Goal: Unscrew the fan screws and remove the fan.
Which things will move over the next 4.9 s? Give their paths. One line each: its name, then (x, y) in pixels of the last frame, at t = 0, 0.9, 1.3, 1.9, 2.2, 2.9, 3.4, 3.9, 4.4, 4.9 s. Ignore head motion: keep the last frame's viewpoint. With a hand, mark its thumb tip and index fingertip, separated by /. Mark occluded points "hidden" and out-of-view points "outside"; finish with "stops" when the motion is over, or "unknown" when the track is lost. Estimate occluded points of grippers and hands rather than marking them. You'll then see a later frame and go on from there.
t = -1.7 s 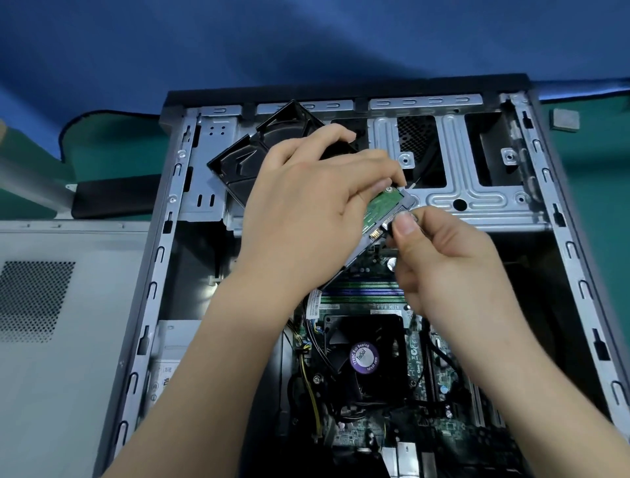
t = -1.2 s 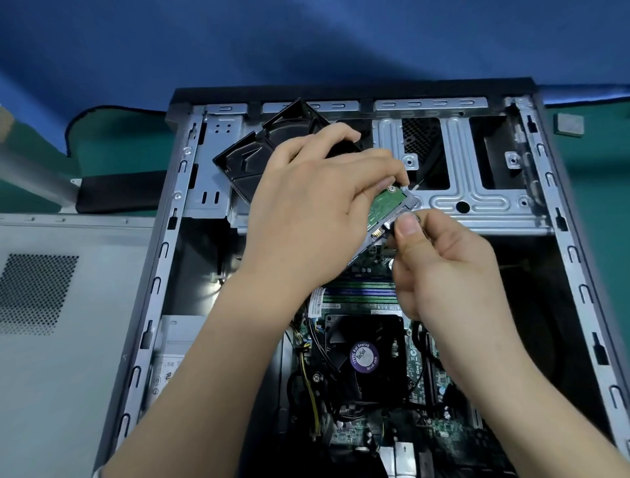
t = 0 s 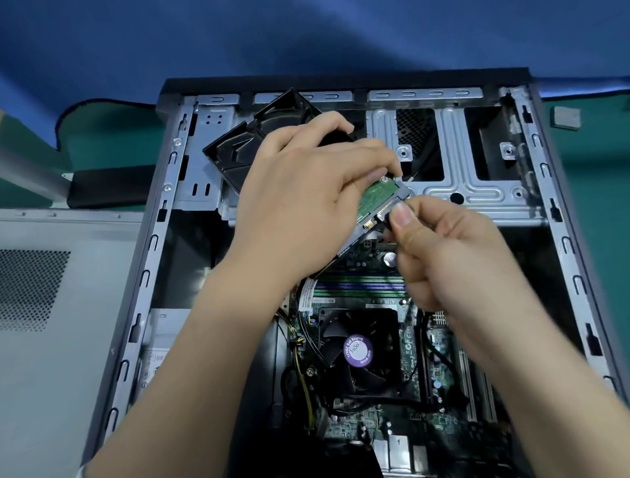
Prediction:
hard drive with green circuit board: (303, 177) (305, 176) (305, 177) (306, 178) (305, 178) hidden hidden hidden hidden outside
black SATA power cable with white label: (305, 317) (306, 317) (307, 317) (306, 318) (305, 318) (312, 315) (396, 395) (399, 385) (317, 313) (317, 313)
left hand: (379, 160)/(401, 171) (383, 157)/(401, 168) (381, 157)/(402, 169) (380, 154)/(401, 166) (381, 156)/(399, 165) (368, 185)/(398, 162) (396, 171)/(290, 130) (370, 208)/(244, 99) (15, 287)/outside (133, 316)/(129, 254)
right hand: (389, 202)/(398, 235) (392, 205)/(397, 236) (393, 205)/(392, 240) (393, 208)/(389, 240) (397, 203)/(399, 238) (390, 168)/(390, 183) (392, 171)/(391, 183) (405, 146)/(392, 159) (206, 139)/(217, 106) (208, 155)/(218, 126)

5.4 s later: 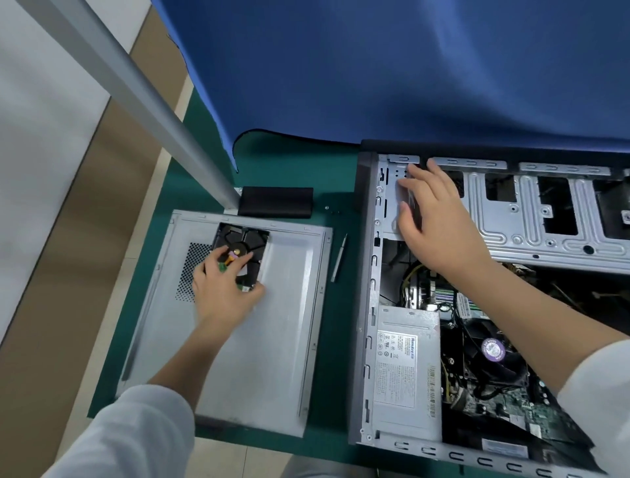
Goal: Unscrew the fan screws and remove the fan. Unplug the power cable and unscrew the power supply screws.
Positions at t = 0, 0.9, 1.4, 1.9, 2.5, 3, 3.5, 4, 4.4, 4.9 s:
hard drive with green circuit board: (236, 256) (244, 275) (244, 275) (244, 275) (244, 275) (253, 260) (210, 255) stops
gray metal case side panel: (228, 315) (230, 313) (250, 320) (252, 320) (256, 316) (256, 324) stops
left hand: (257, 284)/(248, 256) (306, 321)/(313, 326) (325, 322)/(328, 319) (331, 266)/(322, 249) (328, 248)/(331, 248) (289, 278)/(267, 245) (237, 264)/(228, 238) (253, 258)/(236, 233) (340, 265)/(353, 264) (333, 274)/(343, 273)
right hand: (403, 203)/(403, 179) (405, 205)/(403, 183) (407, 205)/(403, 183) (407, 205)/(403, 183) (406, 205)/(403, 184) (407, 205)/(403, 184) (407, 205)/(403, 184) (408, 206)/(404, 186) (435, 233)/(421, 209) (444, 240)/(428, 215)

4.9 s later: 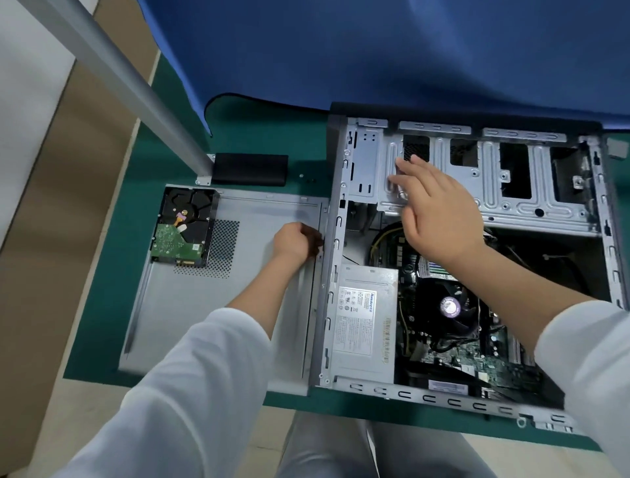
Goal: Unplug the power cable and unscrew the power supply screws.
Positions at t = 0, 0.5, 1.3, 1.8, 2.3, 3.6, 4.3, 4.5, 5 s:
slim silver screwdriver: hidden hidden (463, 193) (323, 321) hidden hidden hidden hidden hidden
black SATA power cable with white label: (421, 279) (421, 279) (421, 279) (421, 279) (425, 281) (411, 253) (442, 264) (445, 258) (439, 246)
left hand: (306, 240)/(316, 240) (317, 244)/(317, 245) (436, 235)/(431, 229) (405, 251)/(397, 262) (428, 257)/(397, 253) (414, 254)/(418, 233) (422, 265)/(410, 263) (416, 254)/(419, 250) (429, 244)/(439, 237)
right hand: (407, 202)/(395, 180) (406, 202)/(396, 178) (441, 198)/(434, 207) (447, 216)/(435, 199) (505, 256)/(485, 243) (489, 305)/(503, 326) (540, 320)/(515, 291) (553, 307)/(544, 278) (524, 305)/(486, 282)

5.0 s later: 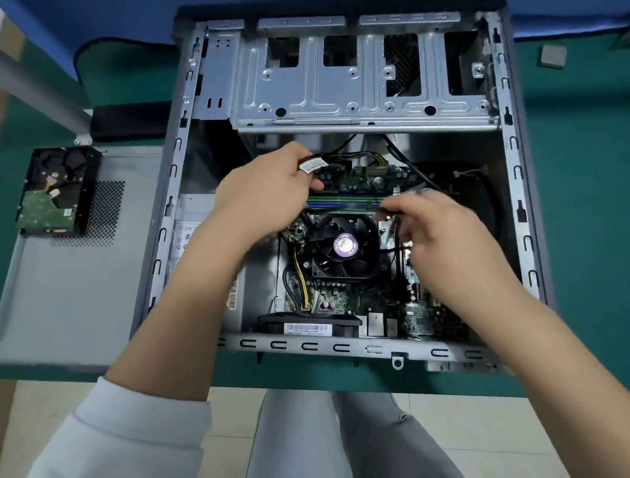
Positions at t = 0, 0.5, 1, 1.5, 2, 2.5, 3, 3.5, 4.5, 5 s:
black SATA power cable with white label: (313, 166) (308, 169) (309, 171) (318, 175) (318, 176) (319, 175) (319, 161) (323, 176) stops
left hand: (303, 166)/(321, 159) (315, 196)/(296, 198) (291, 195)/(283, 190) (297, 192)/(290, 194) (296, 192)/(289, 197) (296, 191)/(290, 194) (300, 192)/(294, 198) (301, 192)/(296, 196) (302, 190)/(298, 195) (303, 189)/(300, 193)
right hand: (417, 225)/(371, 203) (380, 185)/(365, 178) (349, 168)/(355, 159) (344, 165)/(343, 152) (356, 168)/(354, 154) (353, 169)/(352, 152) (347, 166)/(346, 150) (348, 161)/(349, 154) (350, 165)/(351, 153) (356, 165)/(355, 154)

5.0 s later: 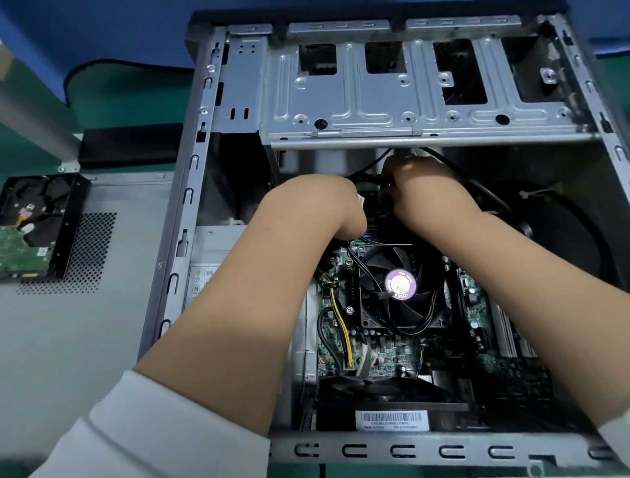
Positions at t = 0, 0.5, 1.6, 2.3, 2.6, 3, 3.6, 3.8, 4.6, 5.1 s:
black SATA power cable with white label: (360, 200) (366, 199) (370, 194) (374, 192) (371, 198) (375, 190) (376, 190) (377, 190) (378, 194) (373, 198)
left hand: (337, 217)/(337, 222) (347, 218)/(340, 220) (357, 227)/(346, 240) (359, 227)/(348, 236) (359, 226)/(349, 233) (359, 227)/(351, 230) (360, 226)/(351, 226) (362, 226)/(351, 221) (361, 224)/(352, 227) (360, 227)/(351, 227)
right hand: (390, 189)/(388, 176) (386, 191)/(386, 182) (381, 190)/(383, 177) (378, 187)/(382, 178) (377, 185)/(386, 177) (377, 186)/(380, 176) (380, 186)/(386, 189) (386, 189)/(390, 185) (387, 194)/(385, 181) (390, 194)/(388, 177)

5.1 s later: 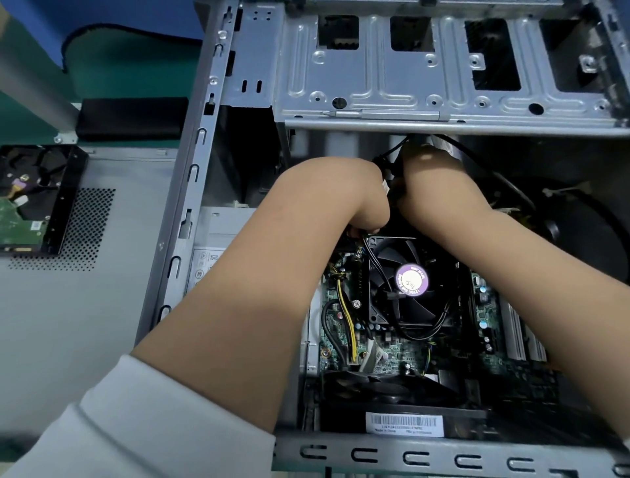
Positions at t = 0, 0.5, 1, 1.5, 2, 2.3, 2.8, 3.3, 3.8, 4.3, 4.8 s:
slim silver screwdriver: hidden hidden (474, 114) (457, 37) outside hidden hidden hidden hidden hidden hidden
black SATA power cable with white label: (386, 187) (388, 186) (420, 106) hidden hidden hidden outside (256, 123) (95, 3) (183, 185) (211, 163)
left hand: (371, 218)/(362, 217) (377, 218)/(363, 220) (440, 137)/(425, 167) unknown
right hand: (403, 184)/(403, 167) (385, 182)/(401, 178) (508, 168)/(512, 163) unknown

